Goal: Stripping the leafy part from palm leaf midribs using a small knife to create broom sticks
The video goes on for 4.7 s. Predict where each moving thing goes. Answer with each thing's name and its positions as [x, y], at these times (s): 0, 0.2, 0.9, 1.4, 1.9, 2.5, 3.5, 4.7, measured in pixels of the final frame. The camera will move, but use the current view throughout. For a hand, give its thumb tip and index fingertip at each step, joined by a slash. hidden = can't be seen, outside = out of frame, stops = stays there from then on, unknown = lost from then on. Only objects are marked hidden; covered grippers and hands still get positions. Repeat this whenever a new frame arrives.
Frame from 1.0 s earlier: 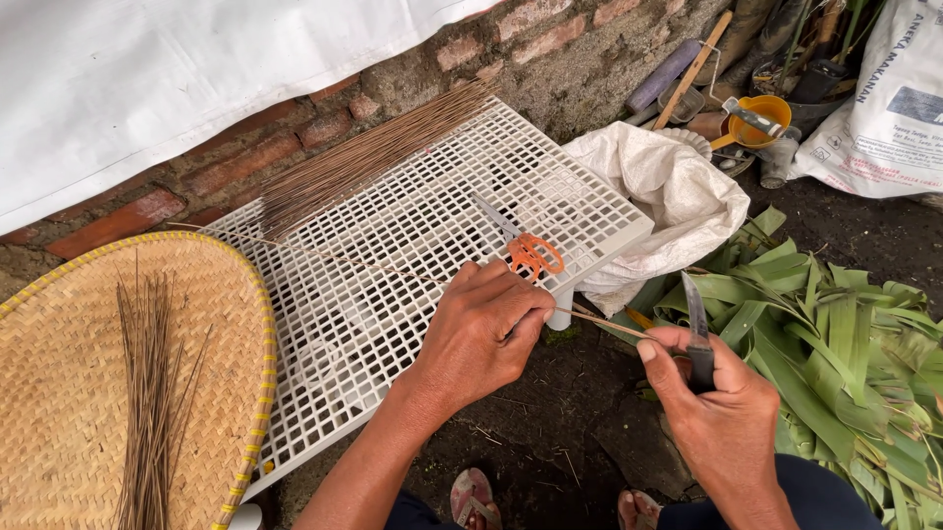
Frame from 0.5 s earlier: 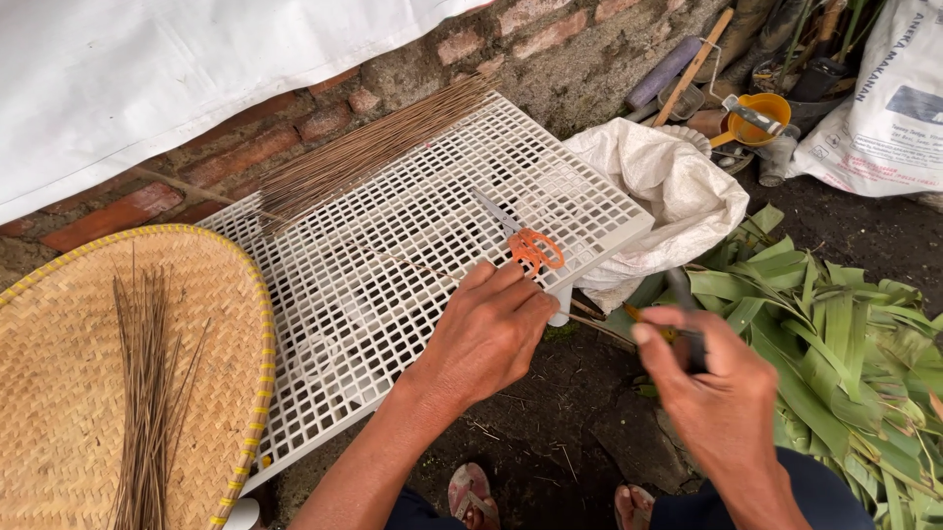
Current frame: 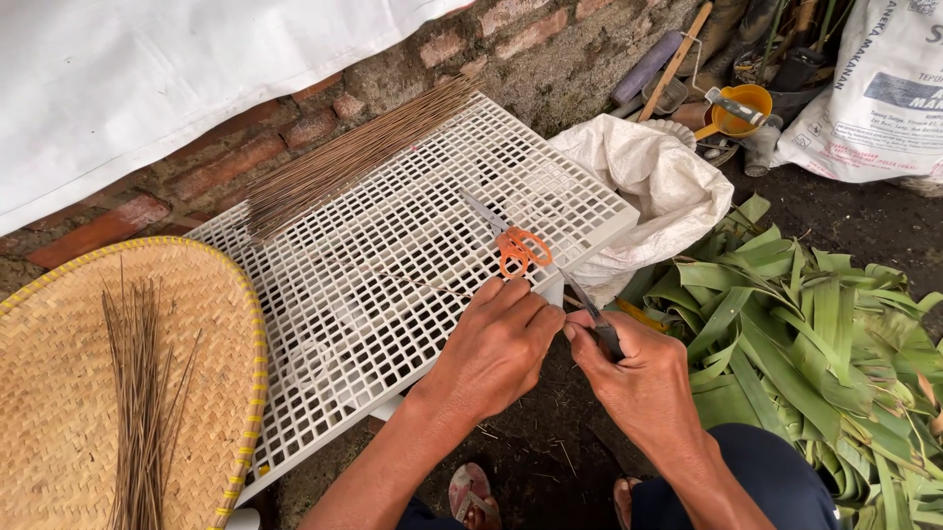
small black-handled knife: [595, 317] [596, 308] [595, 338] [610, 313] [632, 310] [666, 300] [156, 431] [625, 294]
long thin palm midrib: [469, 297] [454, 299] [456, 320] [476, 296] [457, 269] [463, 264] [414, 184] [485, 250]
short piece of palm midrib: hidden hidden hidden hidden hidden [620, 344] [214, 478] [214, 478]
left hand: [538, 327]/[541, 336] [536, 324]/[546, 326] [553, 348]/[538, 363] [556, 319]/[567, 327] [518, 288]/[532, 291] [504, 296]/[529, 299] [560, 291]/[573, 284] [567, 302]/[569, 306]
right hand: [575, 330]/[574, 338] [578, 320]/[573, 322] [568, 355]/[561, 358] [609, 318]/[611, 314] [604, 318]/[598, 323] [623, 304]/[632, 305] [164, 452]/[138, 411] [630, 332]/[612, 317]

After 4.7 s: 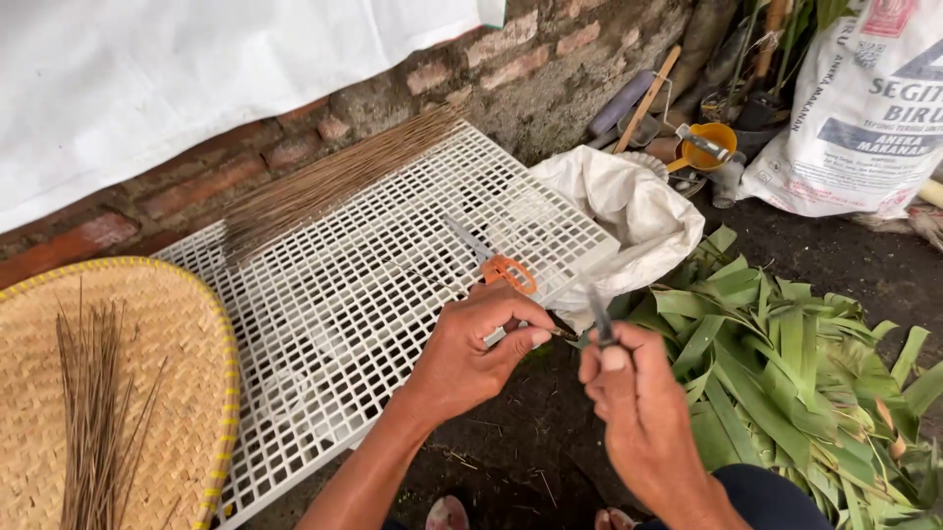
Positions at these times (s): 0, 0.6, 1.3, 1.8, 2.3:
small black-handled knife: [603, 324] [592, 352] [587, 360] stops
long thin palm midrib: [469, 280] [485, 299] [487, 305] stops
left hand: [548, 331]/[550, 336] [570, 357]/[574, 361] [576, 360]/[572, 366] stops
right hand: [608, 361]/[591, 346] [605, 388]/[590, 360] [606, 397]/[596, 368] stops

